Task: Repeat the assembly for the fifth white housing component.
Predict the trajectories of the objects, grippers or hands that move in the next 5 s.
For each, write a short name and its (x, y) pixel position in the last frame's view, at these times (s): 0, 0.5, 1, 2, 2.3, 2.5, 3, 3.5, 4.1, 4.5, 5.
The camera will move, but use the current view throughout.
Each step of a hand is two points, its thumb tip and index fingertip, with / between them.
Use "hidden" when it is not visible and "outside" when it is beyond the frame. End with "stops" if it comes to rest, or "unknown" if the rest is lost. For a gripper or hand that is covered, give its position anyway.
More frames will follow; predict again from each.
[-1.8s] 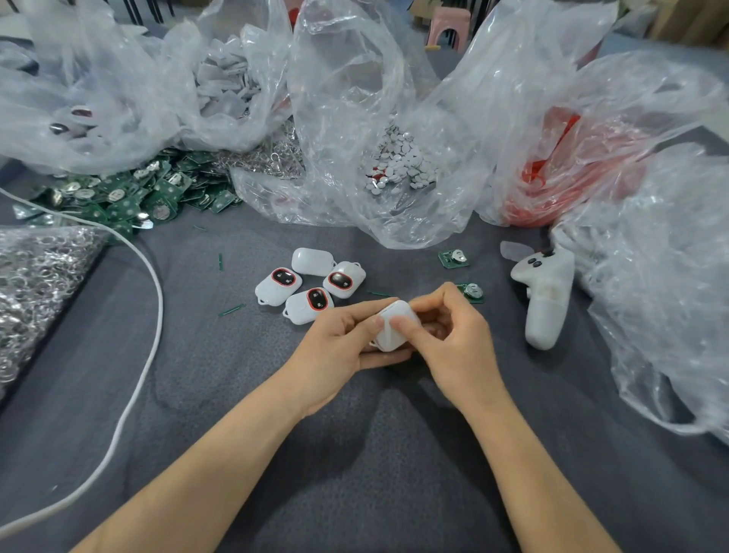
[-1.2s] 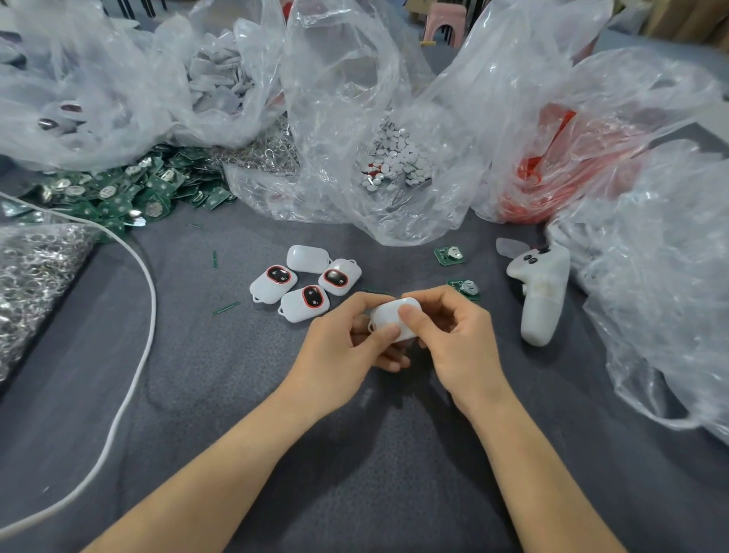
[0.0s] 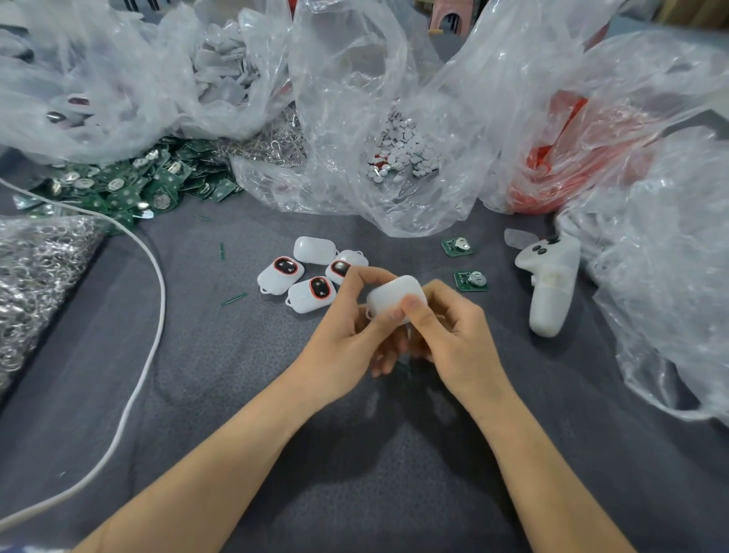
white assembled fob with red-rimmed black face: (395, 299) (404, 303) (408, 297) (404, 307) (407, 303) (405, 308) (400, 292) (402, 300) (398, 309) stops
left hand: (404, 304)/(398, 290) (389, 302)/(392, 308) (408, 316)/(421, 303) (396, 300)/(406, 285) (389, 301)/(402, 282) (389, 303)/(404, 290) (384, 294)/(397, 266) (384, 298)/(400, 271) (394, 305)/(408, 282) (398, 305)/(410, 285) (391, 297)/(407, 292)
right hand: (402, 293)/(399, 316) (411, 296)/(406, 287) (417, 294)/(422, 269) (407, 303)/(403, 298) (403, 304)/(404, 291) (402, 302)/(409, 308) (392, 306)/(400, 289) (403, 302)/(405, 297) (401, 305)/(397, 303) (404, 303)/(393, 304) (407, 303)/(396, 300)

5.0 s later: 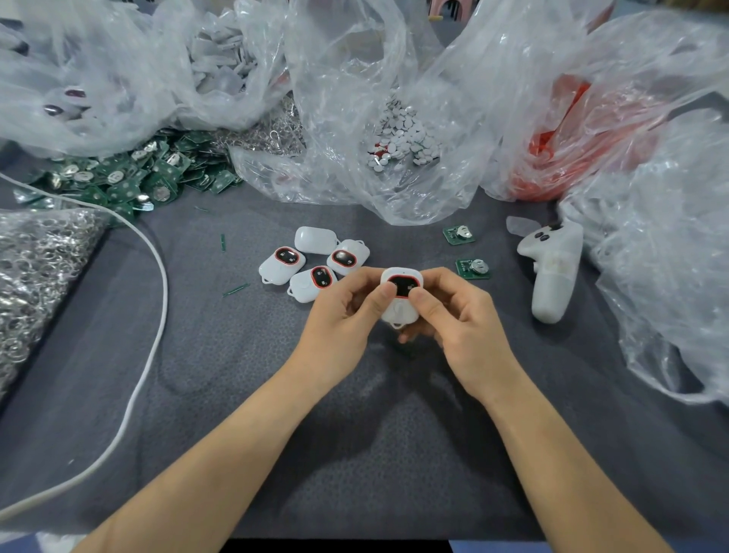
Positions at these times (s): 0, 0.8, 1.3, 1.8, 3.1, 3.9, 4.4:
white assembled fob with red-rimmed black face: (401, 296) (396, 292) (396, 300) (398, 304) (400, 300) (399, 306) (305, 215)
left hand: (392, 284)/(409, 279) (388, 278)/(406, 261) (398, 295)/(410, 265) (391, 289)/(411, 261) (390, 287)/(406, 279) (390, 298)/(403, 291) (301, 208)/(299, 190)
right hand: (409, 290)/(397, 287) (404, 287)/(391, 278) (400, 298)/(392, 286) (406, 290)/(390, 285) (400, 293)/(394, 290) (401, 300)/(392, 298) (406, 226)/(408, 194)

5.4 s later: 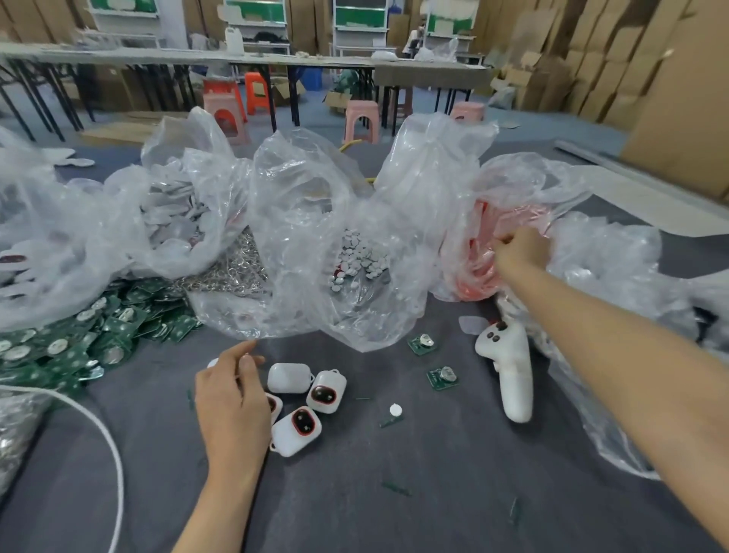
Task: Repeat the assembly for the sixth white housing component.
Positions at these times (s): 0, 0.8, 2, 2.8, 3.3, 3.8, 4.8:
white housing shell with two openings: hidden hidden (444, 406) (383, 457) (383, 457) (383, 457) (355, 433)
red oval trim ring: hidden hidden (446, 357) (394, 391) (368, 417) (393, 390) (362, 419)
left hand: (243, 360)/(256, 342) (236, 368)/(249, 348) (339, 412)/(347, 383) (350, 413)/(353, 427) (356, 419)/(364, 418) (364, 476)/(396, 392) (351, 431)/(360, 399)
right hand: (499, 241)/(494, 244) (566, 313)/(565, 308) (446, 347)/(436, 356) (391, 387)/(382, 373) (373, 423)/(353, 406) (391, 400)/(389, 385) (361, 428)/(361, 408)

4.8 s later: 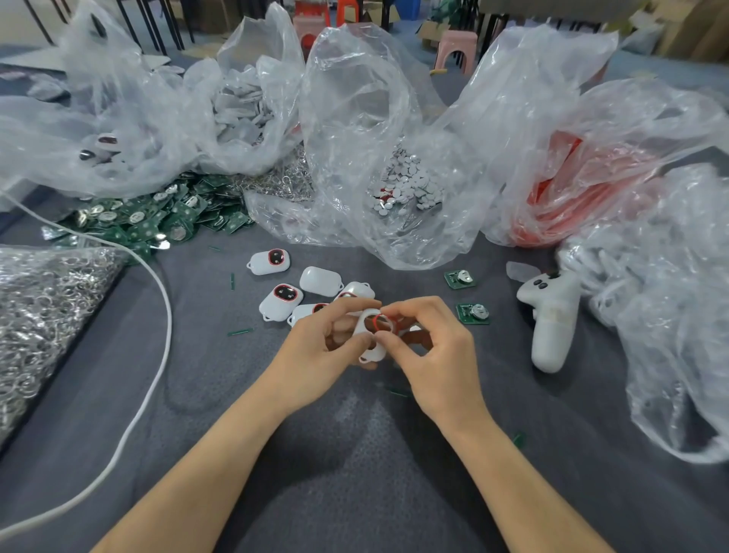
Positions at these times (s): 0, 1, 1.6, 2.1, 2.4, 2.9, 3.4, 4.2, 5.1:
left hand: (368, 335)/(382, 307) (369, 331)/(382, 316) (370, 324)/(387, 311) (379, 337)/(386, 319) (376, 339)/(385, 320) (370, 324)/(372, 324) (373, 326)/(374, 326) (377, 332)/(387, 317) (373, 334)/(388, 300)
right hand: (377, 332)/(380, 314) (367, 343)/(373, 325) (378, 327)/(378, 316) (380, 332)/(378, 319) (380, 332)/(379, 318) (373, 343)/(371, 318) (376, 340)/(374, 322) (388, 318)/(388, 318) (577, 270)/(567, 284)

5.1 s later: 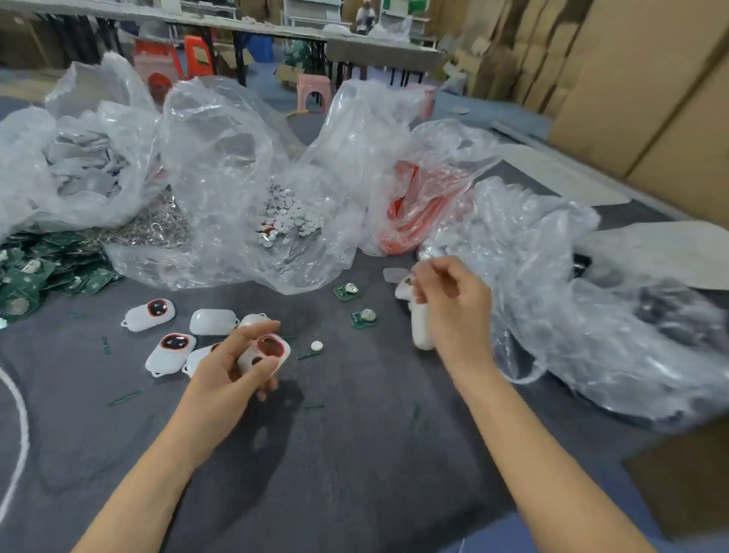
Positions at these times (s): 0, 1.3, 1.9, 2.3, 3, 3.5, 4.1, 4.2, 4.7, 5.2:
white housing shell with two openings: (264, 355) (275, 350) (280, 360) (281, 361) (289, 368) (288, 379) (294, 380) (293, 381) (295, 388) (293, 389)
red oval trim ring: (270, 345) (283, 349) (289, 356) (290, 358) hidden hidden hidden hidden hidden hidden
black oval lens: hidden (562, 220) (316, 345) (314, 349) (300, 366) (296, 373) (302, 373) (301, 374) (303, 381) (297, 378)
left hand: (273, 359)/(281, 324) (282, 355)/(287, 324) (293, 375)/(298, 354) (294, 376)/(285, 332) (307, 386)/(303, 345) (287, 370)/(297, 362) (299, 381)/(305, 357) (302, 381)/(306, 355) (298, 382)/(308, 365) (295, 378)/(301, 371)
right hand: (419, 264)/(413, 276) (572, 227)/(564, 216) (313, 349)/(307, 330) (312, 354)/(313, 343) (301, 357)/(309, 346) (294, 363)/(292, 353) (300, 365)/(302, 354) (301, 367)/(303, 354) (301, 375)/(299, 358) (297, 372)/(292, 362)

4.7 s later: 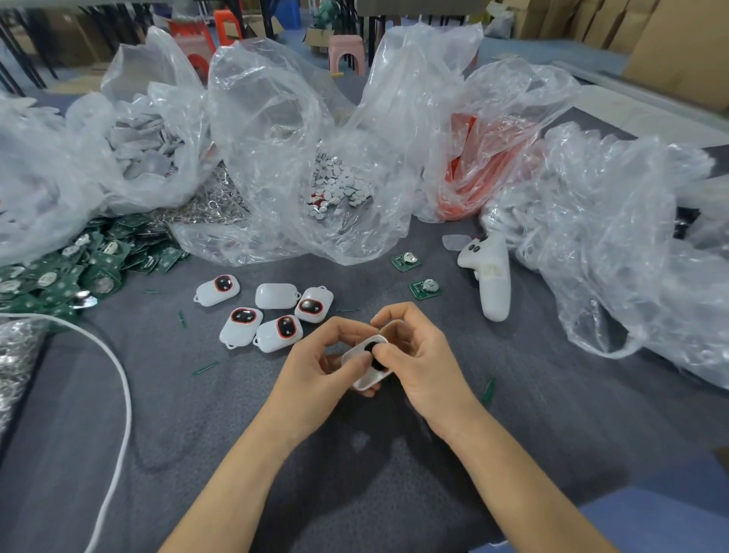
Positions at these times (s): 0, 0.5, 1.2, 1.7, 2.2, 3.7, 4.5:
white housing shell with two openings: (367, 361) (364, 363) (357, 357) (343, 355) (349, 359) (338, 338) (349, 336)
black oval lens: (375, 355) (368, 351) (356, 344) (339, 347) (340, 357) (329, 341) (344, 343)
small round white button: (377, 317) (377, 317) (377, 317) (377, 317) (377, 317) (381, 311) (358, 327)
left hand: (369, 355)/(379, 339) (365, 351)/(372, 344) (352, 347)/(357, 346) (336, 346)/(340, 339) (331, 337)/(331, 325) (325, 336)/(338, 327) (343, 337)/(349, 330)
right hand: (372, 348)/(370, 331) (367, 345)/(363, 335) (363, 342)/(358, 341) (388, 319)/(377, 294) (386, 311)/(378, 312) (375, 316)/(382, 306) (354, 326)/(365, 312)

